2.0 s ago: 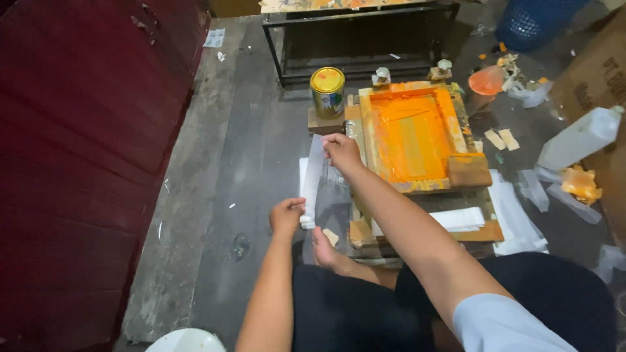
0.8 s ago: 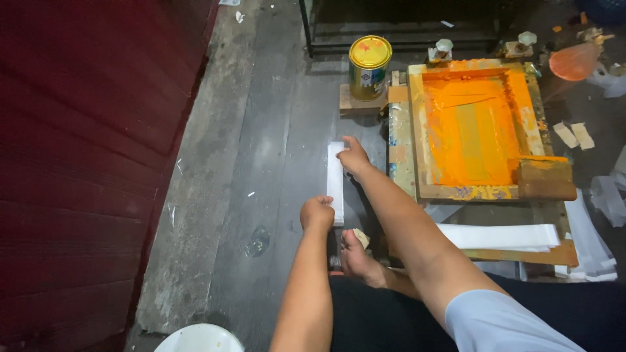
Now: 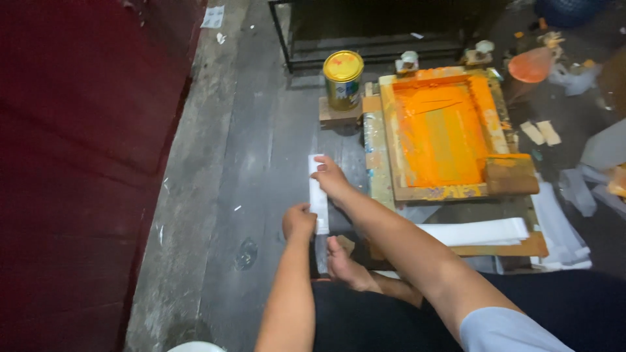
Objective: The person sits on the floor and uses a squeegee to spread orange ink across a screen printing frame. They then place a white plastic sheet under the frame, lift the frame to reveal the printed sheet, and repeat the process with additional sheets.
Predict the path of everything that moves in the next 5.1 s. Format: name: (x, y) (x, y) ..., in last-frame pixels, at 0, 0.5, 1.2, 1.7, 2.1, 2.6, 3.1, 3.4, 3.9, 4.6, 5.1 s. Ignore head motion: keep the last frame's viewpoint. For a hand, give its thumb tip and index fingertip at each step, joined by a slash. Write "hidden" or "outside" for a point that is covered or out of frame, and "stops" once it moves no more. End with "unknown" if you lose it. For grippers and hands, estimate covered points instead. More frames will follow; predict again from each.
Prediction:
translucent white plastic strip: (319, 194) (341, 200) stops
translucent white plastic strip: (468, 233) (468, 233) (468, 233) (468, 233) (463, 237) (466, 237) (471, 226) (466, 217) (440, 198) (464, 214) (466, 219)
left hand: (311, 215)/(308, 207) (328, 212)/(317, 204) (454, 244)/(454, 223) (447, 257)/(441, 232) (435, 254)/(433, 233) (441, 255)/(440, 232) (431, 242)/(421, 213) (424, 230)/(412, 204) (409, 198)/(432, 185) (465, 241)/(460, 209) (464, 252)/(453, 235)
right hand: (311, 175)/(316, 161) (468, 200)/(473, 170) (582, 197)/(589, 171) (527, 244)/(517, 221) (520, 246)/(509, 225) (524, 247)/(515, 227) (534, 242)/(524, 217) (534, 236)/(522, 207) (489, 227)/(484, 203) (468, 230)/(474, 220) (486, 216)/(491, 227)

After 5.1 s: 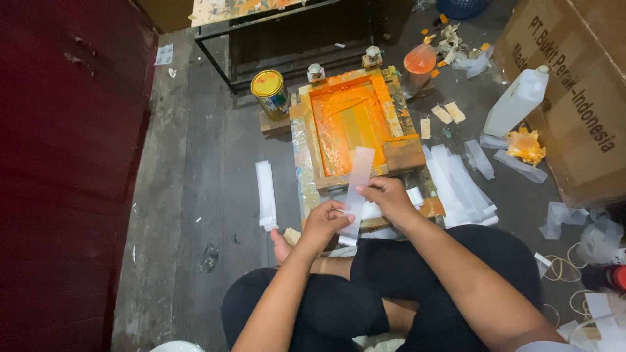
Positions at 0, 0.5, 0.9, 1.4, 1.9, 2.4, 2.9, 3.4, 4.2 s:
translucent white plastic strip: (357, 194) (365, 191) (370, 182) (374, 184) (373, 184) (371, 181) (372, 182) (368, 187) (367, 190)
left hand: (354, 219)/(348, 208) (356, 219)/(352, 216) (338, 209)/(343, 207) (343, 218)/(343, 207) (340, 213)/(341, 207) (342, 208)/(338, 203) (344, 210)/(340, 206) (344, 213)/(339, 209) (337, 213)/(335, 206)
right hand: (358, 188)/(362, 195) (379, 167)/(379, 171) (397, 155)/(395, 158) (394, 155)/(388, 156) (403, 151)/(393, 153) (375, 169)/(374, 170) (346, 211)/(347, 208) (367, 193)/(365, 186) (399, 165)/(399, 159)

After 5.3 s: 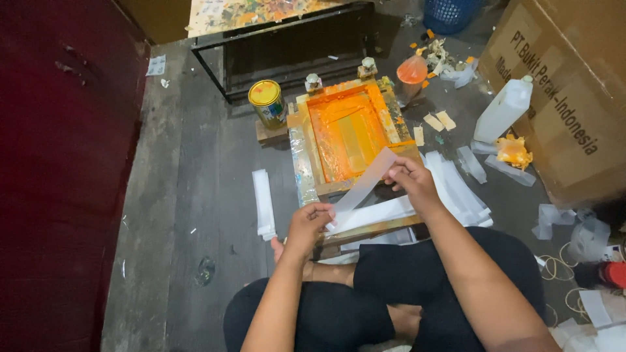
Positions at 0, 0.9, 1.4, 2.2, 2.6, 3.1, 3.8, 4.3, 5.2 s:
translucent white plastic strip: (362, 189) (360, 184) (358, 186) (350, 185) (355, 168) (355, 148) (350, 143) (350, 137) (337, 162)
wooden screen printing frame with orange ink: (350, 134) (350, 134) (351, 134) (346, 109) (340, 87) (338, 83) (335, 85) (334, 83) (338, 91)
wooden squeegee: (404, 153) (404, 153) (404, 153) (405, 100) (403, 62) hidden hidden hidden (411, 65)
left hand: (334, 215)/(332, 207) (332, 214)/(330, 206) (329, 218)/(329, 210) (325, 212)/(326, 204) (347, 201)/(343, 187) (365, 190)/(355, 177) (380, 201)/(366, 184) (380, 198)/(365, 183) (338, 190)/(327, 164)
right hand: (390, 171)/(388, 161) (390, 183)/(390, 158) (388, 182)/(380, 158) (384, 128)/(378, 121) (378, 90)/(372, 77) (378, 75)/(368, 62) (377, 77)/(367, 65) (376, 82)/(370, 69) (381, 102)/(368, 90)

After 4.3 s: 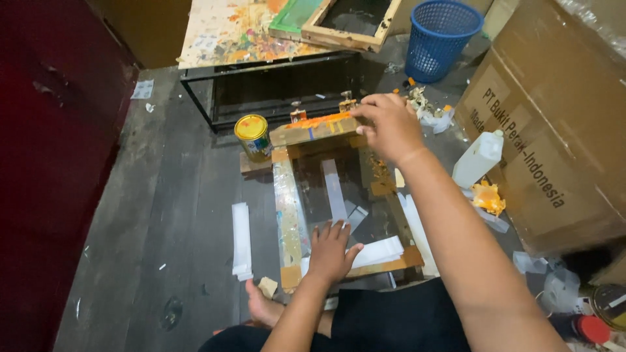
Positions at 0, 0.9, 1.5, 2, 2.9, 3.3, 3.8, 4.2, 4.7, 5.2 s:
translucent white plastic strip: (334, 192) (319, 233) (319, 233) (319, 233) hidden hidden hidden hidden hidden hidden
wooden screen printing frame with orange ink: (321, 127) (324, 136) (329, 165) (332, 172) stops
wooden squeegee: hidden (394, 118) (387, 176) (384, 188) (383, 194) (383, 195) (381, 196) (357, 183) (336, 165) (338, 175)
left hand: (362, 243)/(348, 226) (320, 236)/(310, 208) (300, 226)/(288, 211) (299, 231)/(294, 221) (304, 237)/(300, 226) (304, 237)/(298, 226) (302, 238)/(296, 230) (300, 234)/(296, 229) (299, 228)/(297, 228) (297, 225)/(300, 235)
right hand: (361, 130)/(356, 117) (366, 150)/(353, 137) (369, 203)/(364, 194) (372, 217)/(364, 204) (370, 221)/(363, 211) (372, 212)/(366, 200) (375, 207)/(374, 195) (359, 186)/(350, 167) (324, 171)/(321, 166) (332, 185)/(323, 176)

